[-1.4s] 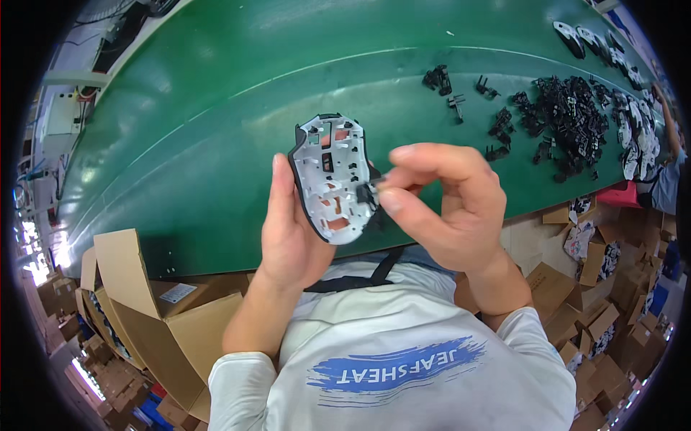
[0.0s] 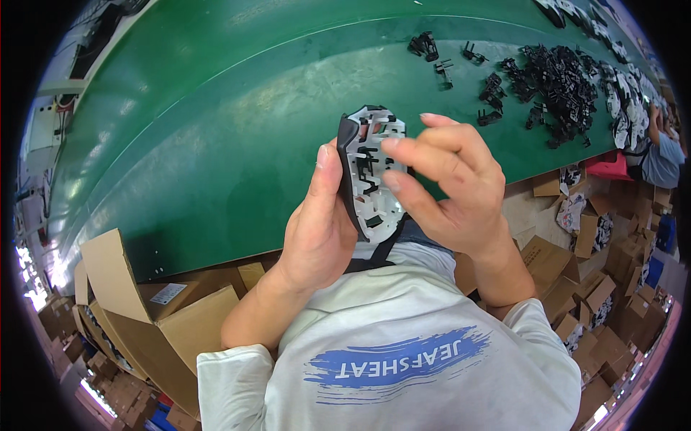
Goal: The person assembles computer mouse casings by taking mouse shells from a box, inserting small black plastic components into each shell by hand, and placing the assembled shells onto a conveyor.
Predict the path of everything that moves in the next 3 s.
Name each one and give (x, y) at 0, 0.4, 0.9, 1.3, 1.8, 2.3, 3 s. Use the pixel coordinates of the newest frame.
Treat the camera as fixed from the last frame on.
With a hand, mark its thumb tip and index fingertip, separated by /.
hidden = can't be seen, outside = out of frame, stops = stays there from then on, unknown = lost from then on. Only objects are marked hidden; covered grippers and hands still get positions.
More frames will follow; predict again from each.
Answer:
black and gray mouse shell: (373, 173) (383, 180) (367, 168) (368, 166) (369, 171) (375, 172) (384, 195)
small black plastic bracket: (367, 170) (379, 176) (371, 164) (366, 160) (364, 163) (372, 163) (385, 193)
left hand: (313, 147)/(378, 124) (310, 144)/(382, 124) (359, 179)/(355, 130) (354, 180)/(341, 129) (350, 178)/(337, 127) (357, 178)/(350, 132) (376, 180)/(368, 120)
right hand: (390, 173)/(393, 144) (401, 171)/(399, 118) (392, 157)/(390, 113) (383, 177)/(386, 106) (381, 175)/(385, 105) (387, 176)/(391, 111) (400, 212)/(383, 108)

